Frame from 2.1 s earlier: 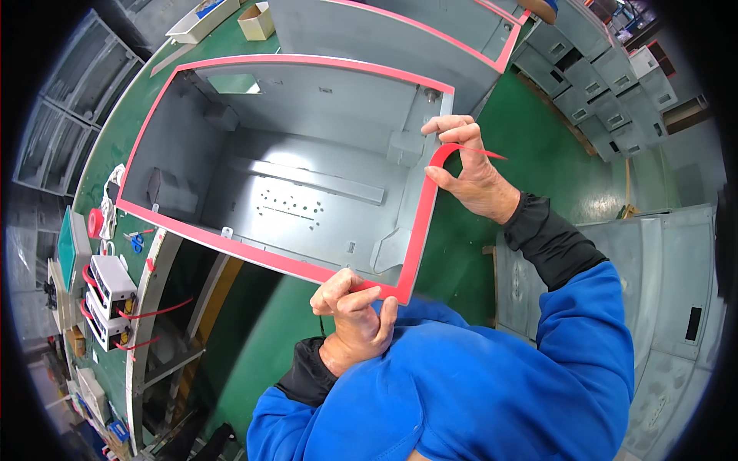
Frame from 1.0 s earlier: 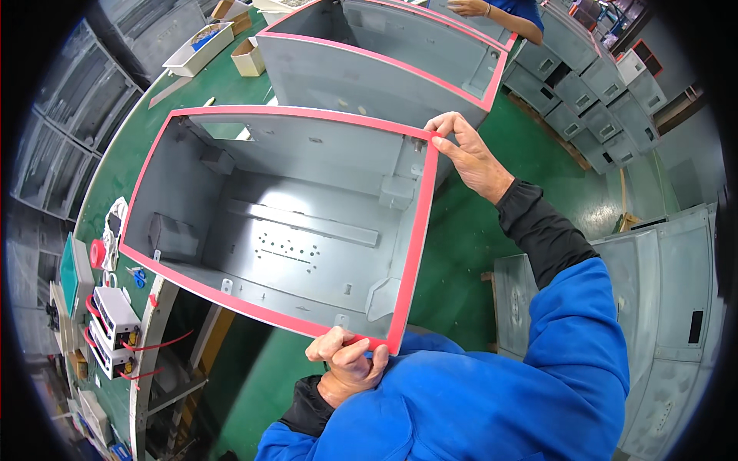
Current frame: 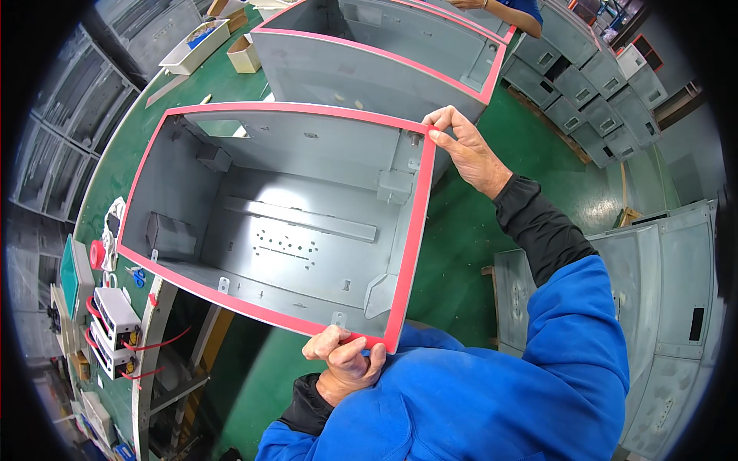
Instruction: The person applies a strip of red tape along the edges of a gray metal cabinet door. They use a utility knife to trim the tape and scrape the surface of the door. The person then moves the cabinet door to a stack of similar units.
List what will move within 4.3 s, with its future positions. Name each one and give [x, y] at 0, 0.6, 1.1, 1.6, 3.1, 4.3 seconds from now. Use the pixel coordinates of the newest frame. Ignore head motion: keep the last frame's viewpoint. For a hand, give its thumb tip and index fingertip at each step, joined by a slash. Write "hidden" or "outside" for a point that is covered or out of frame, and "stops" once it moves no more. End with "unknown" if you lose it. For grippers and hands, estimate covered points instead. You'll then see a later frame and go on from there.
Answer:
gray metal cabinet: [280, 221] [281, 221] [284, 225] [273, 228] [227, 204] [220, 200]
strip of red tape: [414, 239] [413, 239] [413, 237] [413, 247] [376, 231] [194, 195]
left hand: [386, 341]/[361, 346] [384, 342]/[357, 342] [382, 349]/[359, 343] [372, 368]/[345, 356] [138, 243]/[133, 238] [208, 279]/[200, 264]
right hand: [434, 133]/[441, 136] [448, 119]/[437, 129] [457, 127]/[457, 121] [428, 302]/[433, 287] [364, 394]/[391, 365] [241, 269]/[262, 263]

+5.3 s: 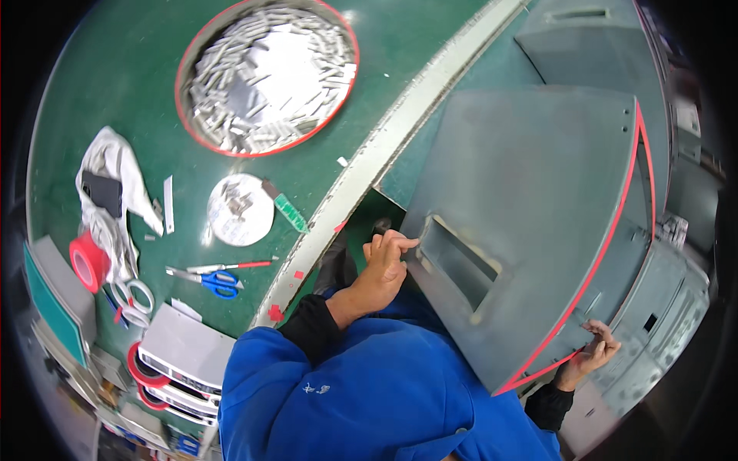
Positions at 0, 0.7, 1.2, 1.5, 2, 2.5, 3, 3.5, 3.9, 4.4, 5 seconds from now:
gray metal cabinet: [542, 236] [540, 242] [543, 231] [544, 222] [544, 209] [531, 206] [532, 208] [539, 210] [540, 213] [538, 215] [538, 224]
flat metal scraper with red handle: [228, 266] [228, 266] [228, 266] [228, 266] [228, 266] [228, 266] [221, 264] [208, 265] [372, 277] [400, 270] [407, 287]
left hand: [399, 267]/[417, 245] [409, 290]/[438, 281] [429, 319]/[471, 306] [442, 332]/[491, 263] [430, 324]/[454, 293] [227, 271]/[211, 285] [262, 251]/[238, 254] [223, 262]/[212, 258] [354, 272]/[360, 264] [393, 259]/[389, 263] [396, 288]/[396, 288]
right hand: [606, 341]/[603, 336] [605, 348]/[601, 342] [606, 339]/[603, 337] [606, 334]/[602, 333] [608, 325]/[602, 320] [605, 337]/[601, 325] [602, 342]/[601, 328] [600, 346]/[601, 335] [603, 344]/[600, 338] stops

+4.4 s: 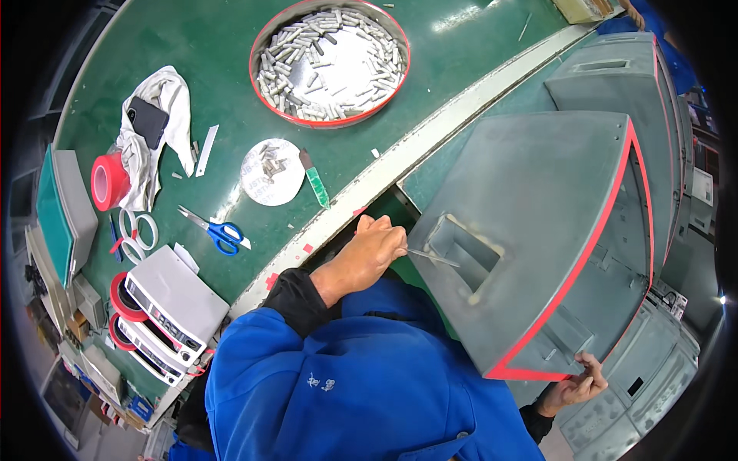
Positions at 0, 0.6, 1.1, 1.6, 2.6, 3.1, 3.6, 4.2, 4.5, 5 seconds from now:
flat metal scraper with red handle: [409, 251] [415, 264] [406, 258] [409, 241] [421, 271] [416, 260] [443, 293] [441, 296] [430, 291] [453, 267]
left hand: [402, 252]/[397, 254] [400, 277]/[400, 276] [373, 272]/[384, 267] [374, 263]/[384, 259] [384, 286]/[394, 284] [413, 260]/[406, 263] [430, 274]/[433, 283] [440, 277]/[440, 280] [444, 284]/[447, 282] [460, 275]/[479, 250]

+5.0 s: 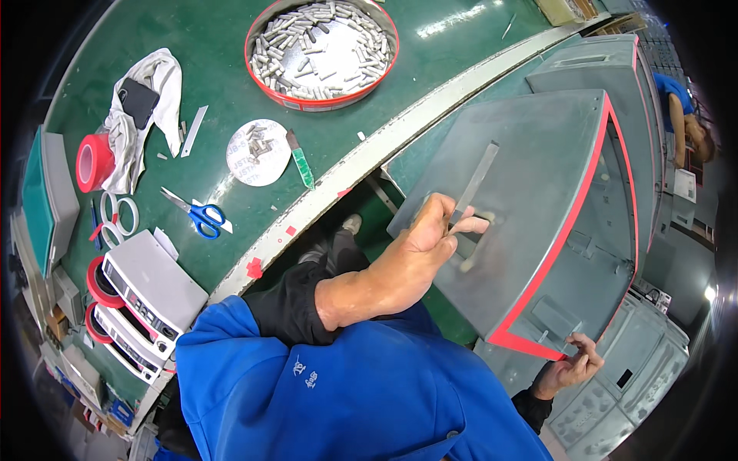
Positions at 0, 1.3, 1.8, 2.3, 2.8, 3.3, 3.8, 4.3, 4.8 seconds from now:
flat metal scraper with red handle: [447, 226] [430, 274] [418, 280] [429, 277] [431, 276] [424, 285] [427, 280] [451, 239] [433, 241]
left hand: [451, 245]/[469, 219] [443, 274]/[439, 278] [430, 284]/[425, 285] [439, 281]/[435, 280] [440, 278]/[432, 276] [435, 286]/[429, 284] [440, 282]/[434, 280] [465, 229]/[459, 233] [447, 232]/[442, 231]

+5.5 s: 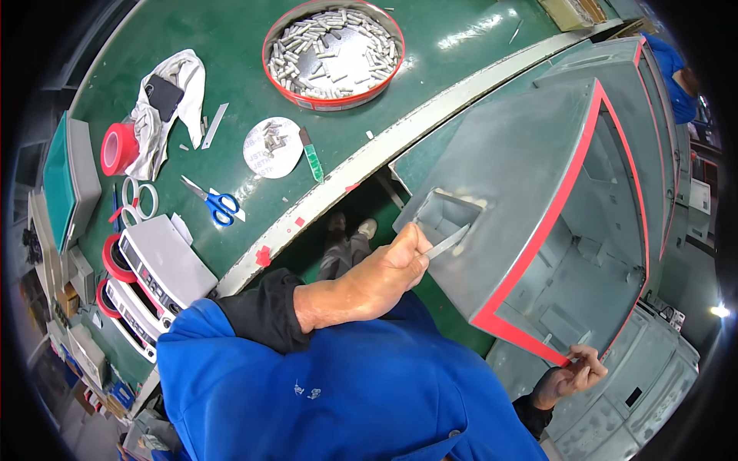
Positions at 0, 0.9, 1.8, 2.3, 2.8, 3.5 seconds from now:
flat metal scraper with red handle: [413, 265] [426, 268] [425, 274] [418, 276] [428, 264] [444, 231]
left hand: [429, 257]/[423, 263] [437, 266]/[429, 263] [438, 271]/[428, 269] [433, 271]/[425, 271] [438, 263]/[431, 263] [458, 223]/[451, 226]

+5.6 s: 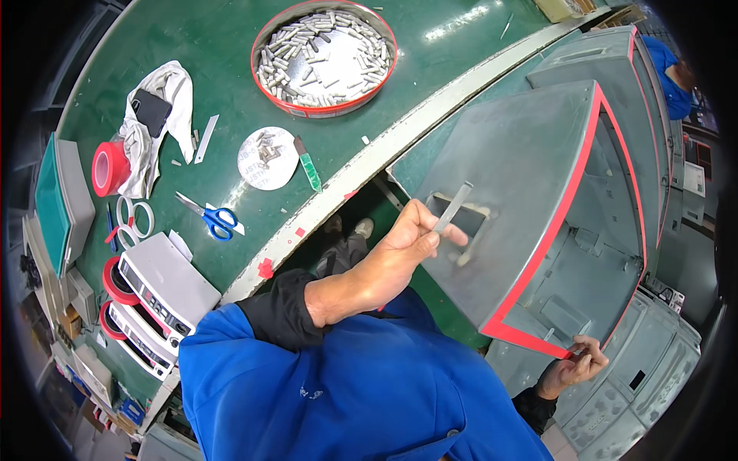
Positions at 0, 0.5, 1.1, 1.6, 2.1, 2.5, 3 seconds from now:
flat metal scraper with red handle: [430, 240] [420, 264] [428, 279] [435, 271] [429, 283] [436, 275] [424, 288]
left hand: [440, 231]/[435, 234] [436, 259]/[430, 260] [441, 276]/[435, 277] [443, 269]/[437, 267] [439, 276]/[434, 275] [441, 272]/[437, 270] [436, 282]/[432, 281]

